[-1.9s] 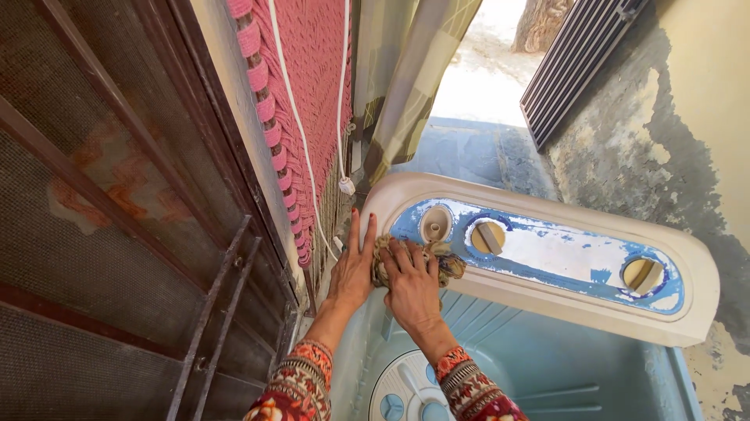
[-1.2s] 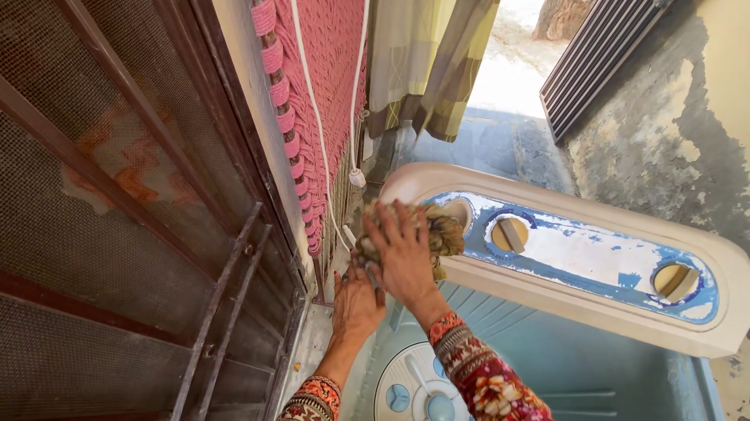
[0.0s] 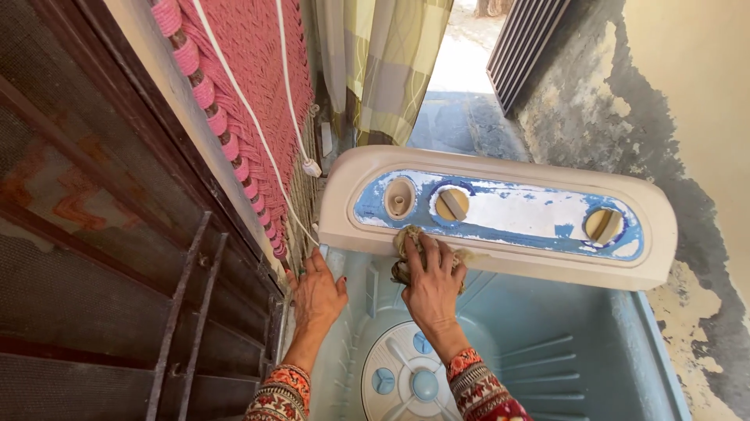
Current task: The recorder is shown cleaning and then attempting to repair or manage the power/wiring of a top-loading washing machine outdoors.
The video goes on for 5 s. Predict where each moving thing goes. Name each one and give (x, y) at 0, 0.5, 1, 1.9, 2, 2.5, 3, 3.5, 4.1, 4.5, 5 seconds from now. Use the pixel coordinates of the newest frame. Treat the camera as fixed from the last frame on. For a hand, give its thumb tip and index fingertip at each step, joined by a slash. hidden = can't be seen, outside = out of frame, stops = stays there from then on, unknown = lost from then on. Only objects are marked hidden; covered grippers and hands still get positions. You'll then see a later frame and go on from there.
olive-green cleaning rag: (429, 257) (474, 266) (507, 272) (526, 278) (529, 269) (563, 279) (588, 273) (557, 293) (583, 242) (549, 235) (521, 239)
left hand: (342, 278)/(311, 246) (358, 282)/(354, 238) (415, 281)/(441, 238) (452, 277)/(453, 231) (463, 276)/(468, 230) (522, 285)/(534, 245) (565, 297)/(558, 271) (559, 282)/(530, 253) (565, 260)/(558, 228) (525, 262)/(552, 230) (515, 275)/(526, 224)
right hand: (413, 284)/(408, 237) (453, 294)/(450, 244) (485, 296)/(489, 246) (506, 294)/(518, 242) (508, 293)/(518, 243) (531, 286)/(549, 244) (573, 291)/(599, 250) (595, 285)/(589, 269) (621, 245)/(624, 239) (573, 254)/(577, 226) (553, 246)/(553, 221)

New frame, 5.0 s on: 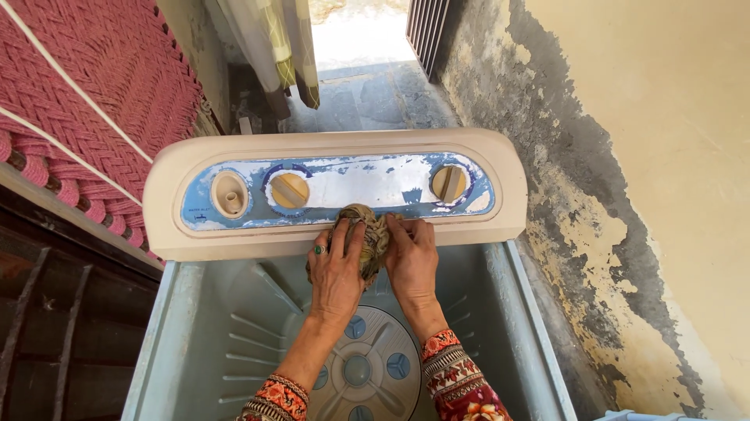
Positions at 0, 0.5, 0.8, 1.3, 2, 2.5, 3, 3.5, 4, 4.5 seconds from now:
olive-green cleaning rag: (361, 240) (442, 233) (453, 215) (444, 211) (437, 209) (441, 204) (436, 207) (441, 205) (442, 205) (434, 215)
left hand: (367, 279)/(361, 224) (426, 264)/(436, 218) (426, 230)/(432, 185) (427, 218)/(440, 177) (420, 209)/(425, 167) (423, 211)/(436, 170) (422, 212)/(434, 171) (422, 209)/(434, 172) (423, 205)/(434, 171) (421, 227)/(431, 187)
right hand: (396, 241)/(388, 215) (478, 224)/(474, 208) (482, 191)/(484, 177) (464, 202)/(456, 171) (469, 195)/(477, 179) (463, 181)/(464, 170) (460, 198)/(462, 189) (464, 192)/(464, 179) (464, 171)/(463, 160) (456, 215)/(456, 203)

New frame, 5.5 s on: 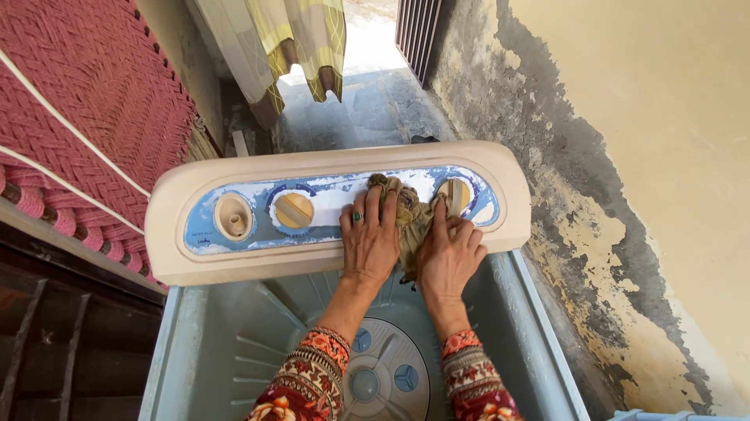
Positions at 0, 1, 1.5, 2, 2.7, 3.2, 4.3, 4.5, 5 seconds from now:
olive-green cleaning rag: (408, 219) (401, 206) (410, 221) (411, 218) (411, 216) (407, 211) (424, 292) (430, 307) (441, 312)
left hand: (395, 224)/(391, 191) (394, 225)/(391, 193) (395, 228)/(390, 193) (394, 227)/(390, 193) (396, 228)/(390, 193) (394, 225)/(390, 192) (399, 274)/(404, 255) (409, 289)/(425, 271) (432, 259)/(421, 247)
right hand: (434, 225)/(440, 202) (406, 209)/(449, 179) (422, 247)/(449, 218) (423, 242)/(443, 212) (420, 238)/(452, 201) (419, 228)/(453, 184) (473, 268)/(475, 255) (472, 271)/(475, 252) (453, 306)/(459, 261)

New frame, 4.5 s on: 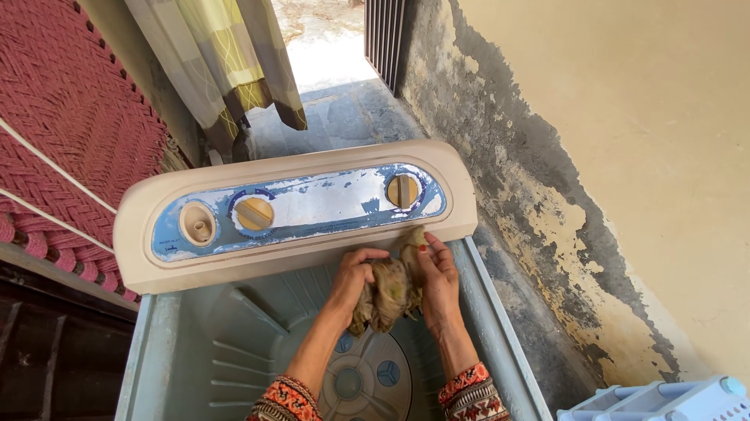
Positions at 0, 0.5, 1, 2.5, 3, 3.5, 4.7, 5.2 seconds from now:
olive-green cleaning rag: (389, 287) (397, 289) (399, 290) (370, 244) (370, 244) (369, 246) (368, 247) (370, 255)
left hand: (369, 271)/(383, 256) (386, 242)/(377, 233) (380, 249)/(374, 256) (372, 192)/(362, 173) (375, 191)/(358, 182) (374, 184)/(359, 180) (375, 189)/(357, 187) (374, 199)/(358, 194)
right hand: (423, 250)/(426, 235) (406, 282)/(410, 243) (405, 251)/(398, 249) (381, 213)/(382, 213) (382, 210)/(393, 209) (380, 210)/(397, 209) stops

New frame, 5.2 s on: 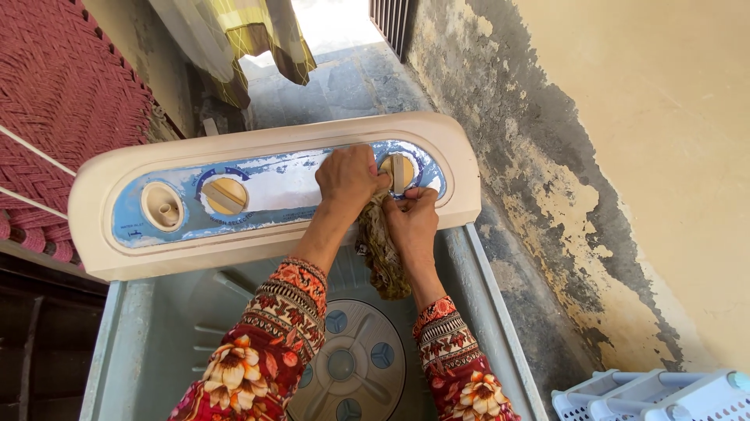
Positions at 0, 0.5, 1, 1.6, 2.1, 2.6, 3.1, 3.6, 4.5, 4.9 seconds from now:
olive-green cleaning rag: (381, 243) (381, 245) (380, 237) (384, 237) (384, 237) (381, 236) (385, 236) (387, 252) (391, 257) (392, 288)
left hand: (386, 179)/(369, 173) (387, 179)/(367, 186) (387, 166)/(367, 172) (391, 165)/(373, 170) (391, 173)/(373, 173) (386, 170)/(368, 173) (390, 165)/(375, 170) (390, 184)/(373, 190) (393, 198)/(379, 195) (368, 246)/(377, 237)
right hand: (390, 198)/(412, 195) (391, 201)/(411, 193) (391, 196)/(414, 190) (394, 195)/(415, 191) (391, 198)/(415, 192) (388, 195)/(410, 191) (393, 196)/(413, 191) (387, 207)/(408, 199) (391, 201)/(415, 200) (407, 251)/(426, 247)

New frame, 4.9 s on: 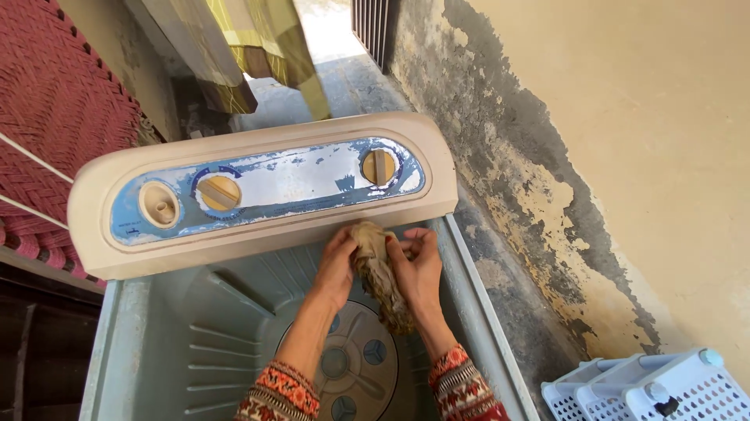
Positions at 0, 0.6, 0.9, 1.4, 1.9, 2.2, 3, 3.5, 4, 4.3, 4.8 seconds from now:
olive-green cleaning rag: (379, 274) (403, 302) (403, 304) (410, 299) (398, 239) (403, 232) (401, 228) (397, 222) (395, 233) (393, 234) (391, 238)
left hand: (356, 237)/(365, 229) (407, 298)/(399, 272) (389, 285)/(390, 267) (386, 274)/(402, 278) (372, 212)/(394, 216) (376, 201)/(398, 207) (375, 186)/(386, 207) stops
right hand: (391, 239)/(408, 236) (427, 272)/(427, 265) (430, 276)/(426, 263) (439, 244)/(443, 234) (407, 174)/(409, 161) (402, 162)/(403, 145) (390, 171)/(397, 169) (386, 154)/(394, 156) (390, 179)/(398, 180) (389, 178)/(396, 179) (385, 183)/(393, 186)

